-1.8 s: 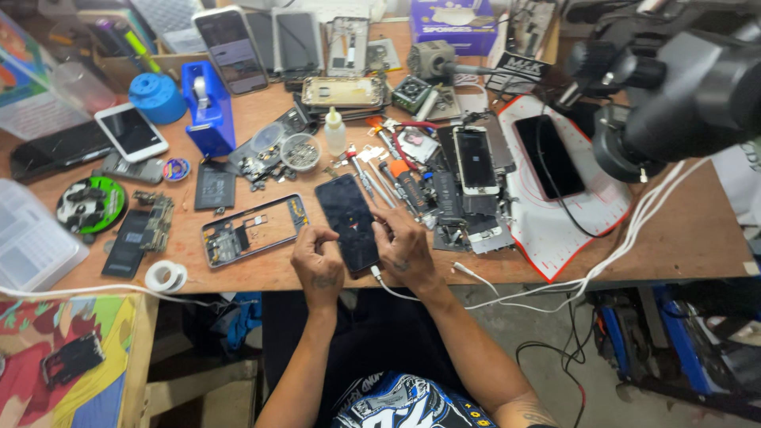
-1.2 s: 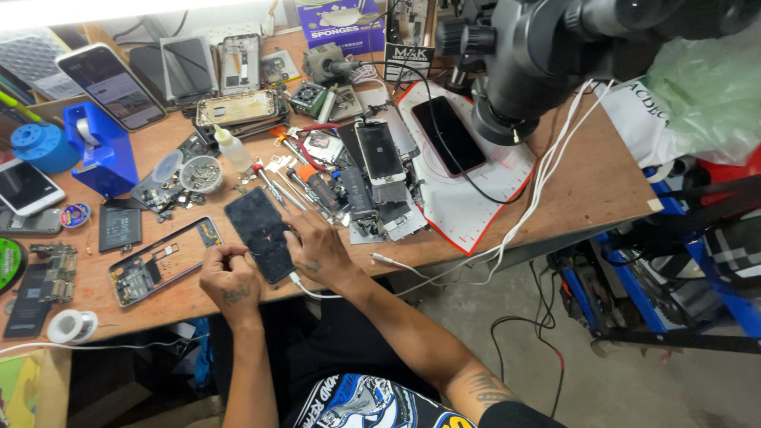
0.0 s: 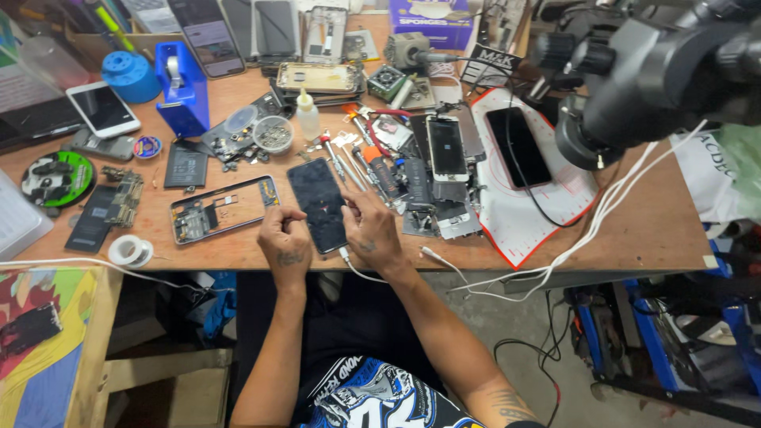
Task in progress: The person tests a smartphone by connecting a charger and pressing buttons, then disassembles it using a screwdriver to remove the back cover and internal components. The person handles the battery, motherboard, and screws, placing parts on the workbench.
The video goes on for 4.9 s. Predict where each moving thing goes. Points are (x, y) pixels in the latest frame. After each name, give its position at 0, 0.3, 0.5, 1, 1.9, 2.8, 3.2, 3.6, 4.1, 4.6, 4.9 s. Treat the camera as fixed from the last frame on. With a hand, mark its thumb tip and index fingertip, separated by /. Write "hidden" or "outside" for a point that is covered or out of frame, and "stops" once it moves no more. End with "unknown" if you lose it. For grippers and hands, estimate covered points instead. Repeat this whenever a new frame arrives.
black smartphone: (320, 204) (287, 200) (256, 195) (241, 194) stops
small gray feature phone: (102, 146) (102, 146) (102, 146) (102, 146) (102, 146) (102, 146) (102, 146) (102, 146) (68, 146) hidden hidden
left hand: (289, 220)/(299, 217) (286, 219)/(292, 211) (275, 217)/(278, 205) (275, 214)/(279, 206) (286, 213)/(289, 206) (283, 219)/(286, 209) (285, 216)/(284, 208) (282, 212)/(279, 204) (116, 135)/(111, 137) (141, 160)/(130, 136) (136, 158)/(129, 139)
right hand: (344, 208)/(344, 192) (331, 206)/(331, 189) (321, 203)/(321, 187) (337, 172)/(337, 161) (328, 163)/(335, 157) (310, 170)/(316, 163) (295, 194)/(298, 179) (300, 216)/(304, 187) (304, 211)/(310, 183) (296, 231)/(303, 192) (297, 234)/(311, 184)

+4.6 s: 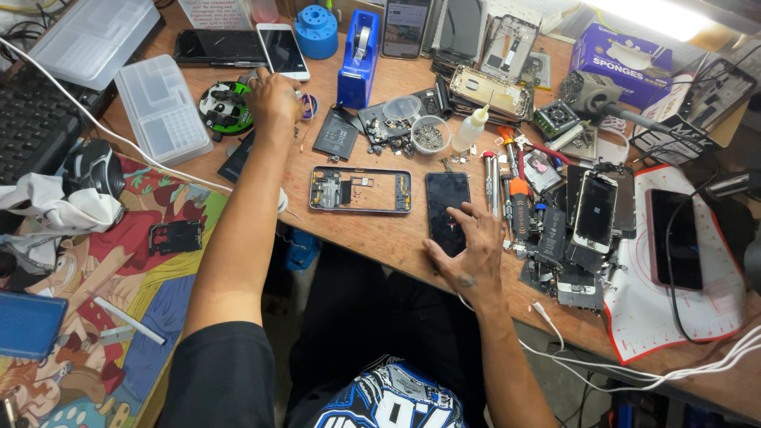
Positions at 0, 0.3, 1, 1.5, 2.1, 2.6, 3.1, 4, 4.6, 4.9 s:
small gray feature phone: hidden hidden hidden hidden (428, 204) (435, 237) (424, 226) (424, 221) (420, 242) (423, 242)
silver screwdriver with red cap: (489, 181) (489, 181) (489, 181) (489, 181) (489, 181) (489, 181) (489, 181) (514, 188) (475, 240) (464, 248)
left hand: (298, 113)/(298, 87) (294, 108)/(295, 89) (289, 114)/(287, 97) (269, 84)/(268, 84) (422, 233)/(422, 215) (433, 244)/(433, 231) (429, 234)/(422, 211) (439, 245)/(424, 197) (421, 226)/(423, 227) (426, 228)/(426, 226)
right hand: (428, 244)/(451, 210) (426, 247)/(462, 206) (430, 249)/(460, 212) (424, 249)/(453, 214) (461, 218)/(462, 194) (441, 241)/(447, 208) (511, 206)/(510, 197) (504, 192)/(508, 187) (474, 240)/(480, 234) (458, 248)/(464, 243)

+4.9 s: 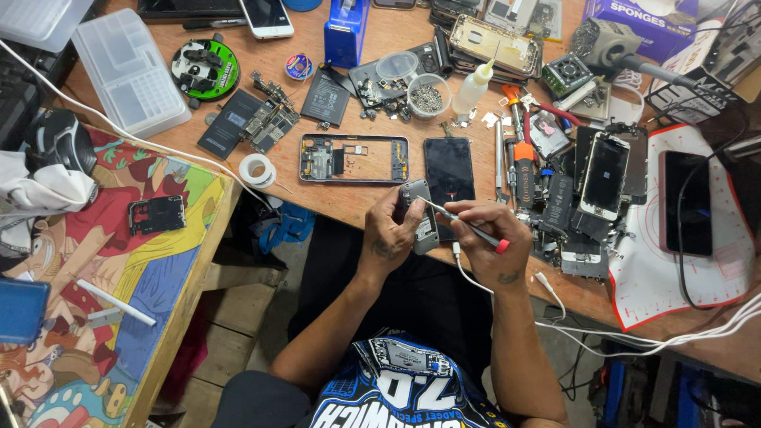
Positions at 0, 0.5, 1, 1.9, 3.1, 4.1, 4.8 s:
small gray feature phone: (421, 216) (418, 217) (416, 217) (416, 218) (409, 216) (430, 201) (436, 202)
silver screwdriver with red cap: (467, 225) (458, 222) (464, 214) (459, 210) (475, 198) (487, 189) (487, 189)
left hand: (423, 200)/(422, 198) (424, 201)/(422, 187) (424, 203)/(425, 198) (424, 201)/(424, 207) (399, 194)/(417, 178) (428, 186)/(428, 155) (433, 212)/(431, 160)
right hand: (457, 220)/(463, 215) (447, 216)/(453, 211) (451, 210)/(454, 205) (446, 215)/(447, 210) (470, 197)/(476, 186) (444, 219)/(447, 190) (440, 229)/(438, 188)

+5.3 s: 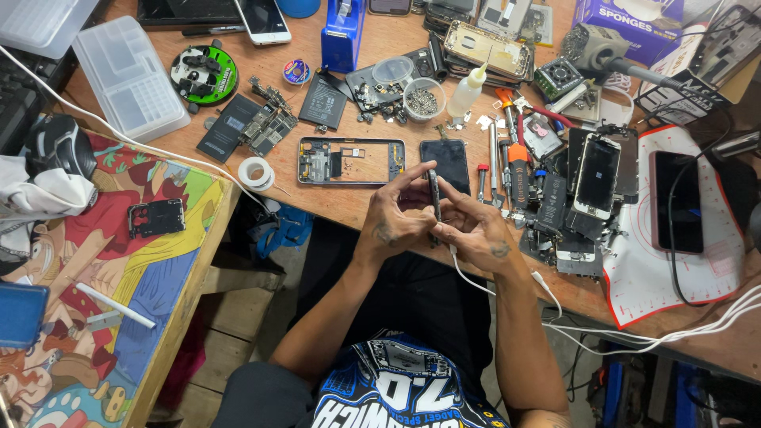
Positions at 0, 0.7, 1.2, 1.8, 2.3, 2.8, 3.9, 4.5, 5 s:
black smartphone: (447, 171) (447, 171) (447, 171) (447, 171) (440, 186) (451, 181) (732, 240) (724, 229) (719, 230)
small gray feature phone: (435, 202) (435, 200) (427, 207) (412, 210) (412, 224) (426, 225) (591, 271) (583, 258) (547, 229)
left hand: (435, 213)/(432, 161) (437, 208)/(434, 163) (418, 195)/(425, 172) (390, 189)/(401, 171) (390, 202)/(402, 186) (412, 199)/(424, 186) (594, 235)/(604, 230) (583, 224)/(592, 216) (536, 208)/(550, 187)
right hand: (438, 230)/(440, 180) (436, 231)/(441, 182) (426, 238)/(429, 187) (439, 221)/(449, 184) (422, 219)/(470, 168) (432, 209)/(482, 163) (670, 259)/(756, 256) (676, 245)/(753, 245) (634, 239)/(691, 221)

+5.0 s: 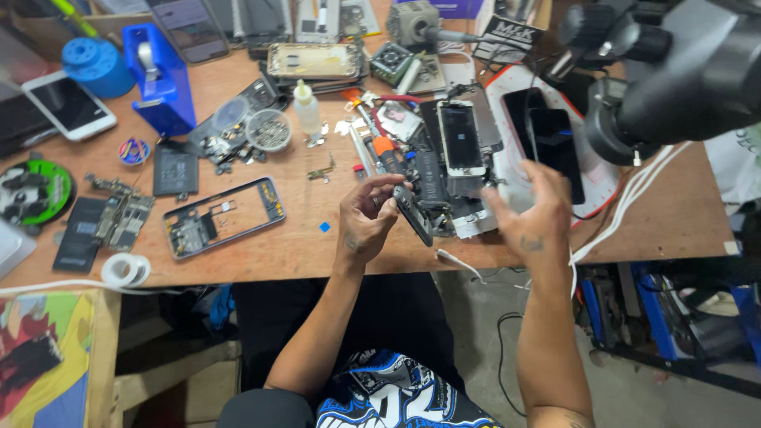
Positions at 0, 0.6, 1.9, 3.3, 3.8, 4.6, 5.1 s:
small gray feature phone: (413, 215) (336, 224) (337, 227) (333, 228) (335, 235) (338, 249) (319, 220)
left hand: (395, 201)/(400, 177) (332, 238)/(314, 201) (333, 237)/(327, 209) (325, 233)/(322, 211) (321, 230)/(325, 220) (327, 246)/(333, 208) (320, 243)/(301, 189)
right hand: (487, 194)/(521, 161) (342, 246)/(337, 207) (346, 242)/(339, 209) (336, 245)/(333, 207) (337, 254)/(336, 214) (342, 246)/(317, 231) (345, 255)/(320, 212)

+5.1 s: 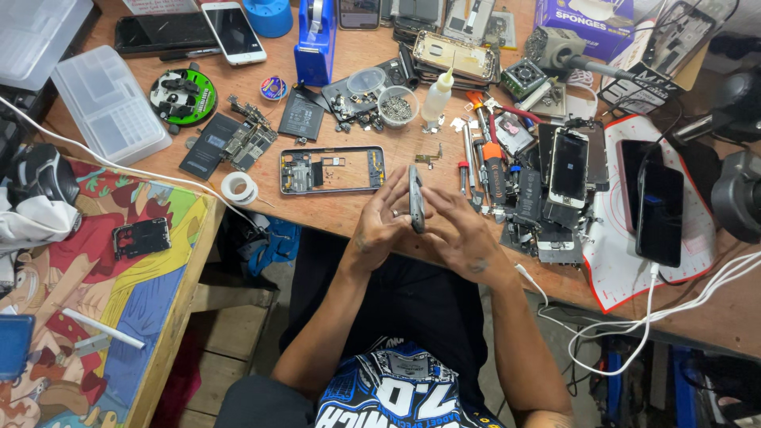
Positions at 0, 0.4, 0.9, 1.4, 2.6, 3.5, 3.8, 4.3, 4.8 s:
small gray feature phone: (416, 199) (421, 197) (425, 191) (430, 191) (426, 195) (426, 196) (423, 195) (425, 198) (429, 200)
left hand: (413, 219)/(404, 165) (427, 234)/(412, 168) (433, 229)/(415, 167) (432, 226)/(420, 165) (431, 228)/(420, 167) (440, 226)/(421, 168) (422, 226)/(411, 164) (425, 231)/(417, 165) (430, 238)/(426, 168)
right hand: (428, 239)/(423, 191) (427, 227)/(426, 198) (427, 222)/(427, 194) (431, 222)/(428, 193) (431, 222)/(421, 199) (437, 210)/(430, 195) (434, 213)/(429, 198) (431, 211)/(432, 160) (440, 195)/(437, 164)

